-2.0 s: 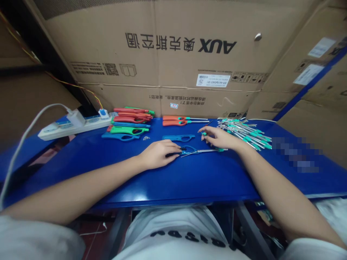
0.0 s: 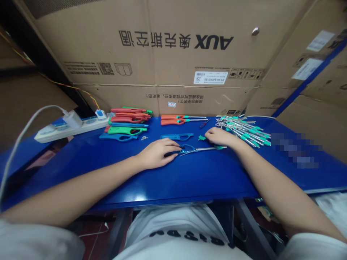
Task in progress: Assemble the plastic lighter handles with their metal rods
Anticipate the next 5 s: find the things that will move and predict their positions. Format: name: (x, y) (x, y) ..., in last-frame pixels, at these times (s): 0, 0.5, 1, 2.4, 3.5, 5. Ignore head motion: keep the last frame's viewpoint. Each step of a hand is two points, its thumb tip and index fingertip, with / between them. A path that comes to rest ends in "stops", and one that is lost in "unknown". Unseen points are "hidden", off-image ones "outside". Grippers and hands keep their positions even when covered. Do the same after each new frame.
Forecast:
small green plastic trigger: (202, 138) (203, 137) (202, 139) (182, 148) stops
left hand: (177, 155)/(182, 152) (177, 155)/(183, 152) (177, 155)/(183, 151) (178, 155)/(180, 149) (178, 154)/(180, 147) (176, 153)/(185, 146)
right hand: (205, 135)/(210, 141) (199, 137)/(203, 138) (200, 141)/(207, 141) (188, 149)/(189, 152) (189, 151)/(189, 153) unknown

